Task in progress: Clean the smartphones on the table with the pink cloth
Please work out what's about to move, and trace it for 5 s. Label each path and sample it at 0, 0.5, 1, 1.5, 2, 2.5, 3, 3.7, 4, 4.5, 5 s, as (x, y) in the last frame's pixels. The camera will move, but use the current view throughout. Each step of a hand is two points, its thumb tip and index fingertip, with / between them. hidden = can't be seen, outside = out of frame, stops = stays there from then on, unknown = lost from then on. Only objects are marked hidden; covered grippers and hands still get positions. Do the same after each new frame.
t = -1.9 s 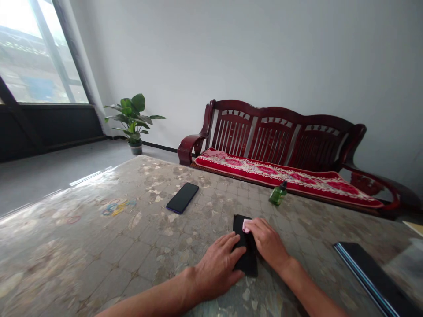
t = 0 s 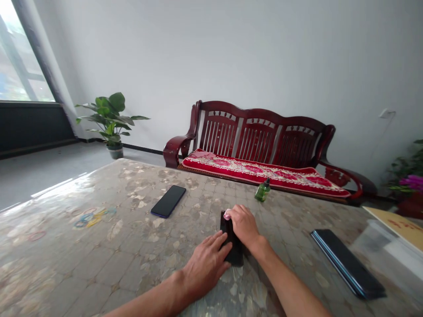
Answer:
rose-gold smartphone with black screen: (231, 237) (230, 237) (231, 237) (230, 237) (231, 237) (230, 235) (230, 235) (227, 239) (223, 227) (224, 238) (225, 237)
small pink cloth: (228, 214) (225, 218) (223, 224) (228, 229) (233, 231) (233, 233) (233, 241) (233, 239) (234, 235) (232, 223) (227, 229)
left hand: (228, 265)/(233, 247) (226, 264)/(233, 253) (229, 264)/(232, 257) (229, 266)/(231, 258) (229, 265)/(229, 260) (230, 264)/(228, 257) (217, 235)/(229, 232) (217, 235)/(235, 224) (210, 236)/(214, 217) (222, 266)/(221, 235) (220, 263)/(224, 238)
right hand: (230, 216)/(228, 220) (227, 220)/(224, 224) (226, 226)/(222, 229) (232, 229)/(227, 234) (238, 231)/(232, 236) (237, 232)/(232, 238) (236, 242)/(233, 249) (237, 240)/(234, 245) (238, 237)/(234, 242) (235, 225)/(229, 228) (233, 230)/(227, 234)

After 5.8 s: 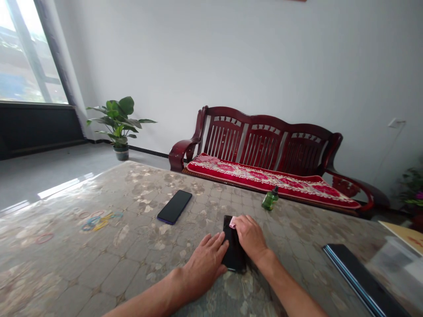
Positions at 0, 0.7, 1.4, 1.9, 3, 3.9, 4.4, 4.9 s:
small pink cloth: (234, 222) (227, 230) (229, 231) (234, 235) (231, 235) (231, 223) (231, 237) (230, 238)
left hand: (226, 268)/(231, 246) (226, 270)/(232, 258) (225, 267)/(231, 257) (224, 267)/(232, 256) (224, 269)/(233, 256) (223, 269)/(232, 253) (224, 269)/(232, 257) (219, 260)/(230, 252)
right hand: (238, 225)/(232, 230) (232, 232)/(228, 237) (234, 232)/(229, 237) (239, 235)/(233, 239) (234, 235)/(232, 240) (233, 226)/(229, 227) (236, 236)/(230, 238) (236, 237)/(233, 241)

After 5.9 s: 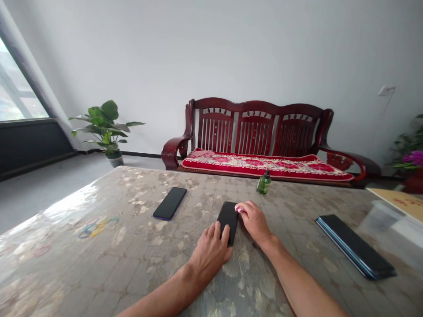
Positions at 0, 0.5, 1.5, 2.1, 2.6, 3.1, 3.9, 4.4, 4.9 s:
rose-gold smartphone with black screen: (227, 225) (225, 217) (225, 215) (226, 214) (227, 214) (225, 215) (232, 228) stops
small pink cloth: (239, 208) (227, 215) (239, 202) (242, 202) (249, 201) (248, 203) (239, 207) (238, 209) (237, 215)
left hand: (227, 247)/(228, 228) (209, 232)/(219, 226) (210, 224)/(217, 220) (209, 222)/(216, 219) (211, 217)/(212, 219) (209, 215)/(210, 224) (221, 246)/(228, 232) (221, 248)/(229, 236) (223, 248)/(228, 240)
right hand: (242, 209)/(236, 209) (231, 216)/(223, 213) (240, 204)/(234, 205) (246, 203)/(237, 201) (248, 200)/(243, 199) (245, 202)/(242, 202) (242, 208)/(235, 208) (240, 209)/(235, 211) (238, 214)/(235, 219)

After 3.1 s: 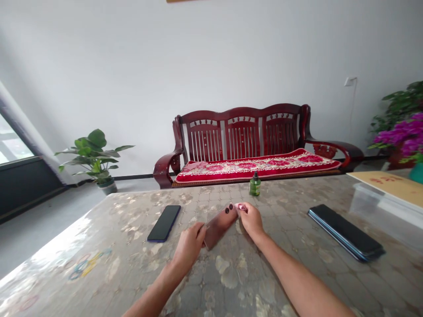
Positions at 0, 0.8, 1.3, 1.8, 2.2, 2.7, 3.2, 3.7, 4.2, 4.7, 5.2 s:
rose-gold smartphone with black screen: (220, 225) (227, 237) (230, 239) stops
small pink cloth: (241, 208) (234, 214) (233, 216) (232, 222) (233, 233) (234, 231) (234, 231) (234, 235) (234, 221) stops
left hand: (204, 228)/(206, 237) (219, 258)/(224, 243) (220, 261)/(226, 246) (221, 259)/(226, 251) (227, 257)/(226, 253) (226, 260)/(227, 252) (230, 264)/(230, 251) stops
right hand: (238, 207)/(236, 208) (236, 214)/(230, 215) (235, 216)/(230, 219) (233, 222)/(231, 227) (235, 231)/(231, 235) (239, 230)/(230, 230) (240, 230)/(230, 231) (237, 232)/(233, 238) (237, 217)/(235, 223) (241, 218)/(237, 224) (242, 221)/(237, 226)

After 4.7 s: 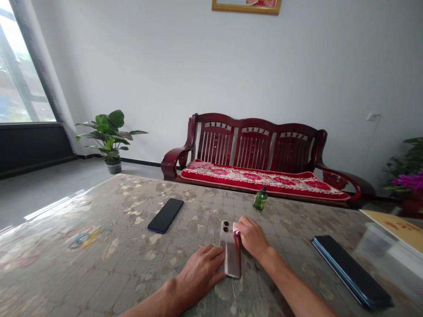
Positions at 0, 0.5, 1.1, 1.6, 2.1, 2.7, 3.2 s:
small pink cloth: (237, 229) (237, 230) (236, 236) (233, 237) (224, 243) (224, 250) (222, 239)
left hand: (227, 275)/(227, 265) (225, 275)/(228, 264) (226, 275)/(228, 264) (227, 274)/(226, 270) (225, 272)/(221, 279) stops
right hand: (243, 229)/(237, 234) (243, 232)/(237, 236) (242, 237)/(237, 243) (241, 240)/(235, 244) (232, 243)/(226, 249) (231, 250)/(226, 256) (227, 239)/(223, 244)

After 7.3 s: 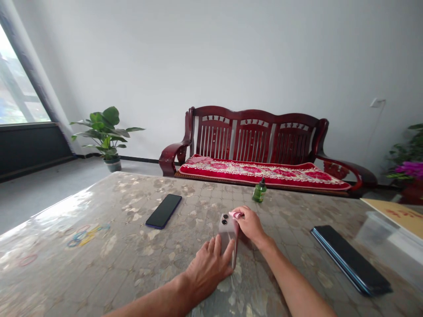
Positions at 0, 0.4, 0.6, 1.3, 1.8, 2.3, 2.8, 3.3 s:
rose-gold smartphone with black screen: (228, 240) (223, 235) (219, 235) (218, 231) (217, 229) stops
small pink cloth: (236, 214) (235, 210) (234, 210) (222, 223) (212, 229) (215, 226) (237, 208) (239, 211)
left hand: (229, 267)/(233, 242) (210, 256)/(223, 237) (202, 251)/(216, 234) (200, 241)/(206, 237) (199, 239)/(205, 236) stops
right hand: (237, 215)/(231, 215) (234, 210)/(230, 210) (234, 209)/(230, 210) (227, 219)/(219, 222) (218, 227)/(209, 224) (221, 225)/(211, 221) (240, 209)/(234, 206) (238, 212)/(235, 209)

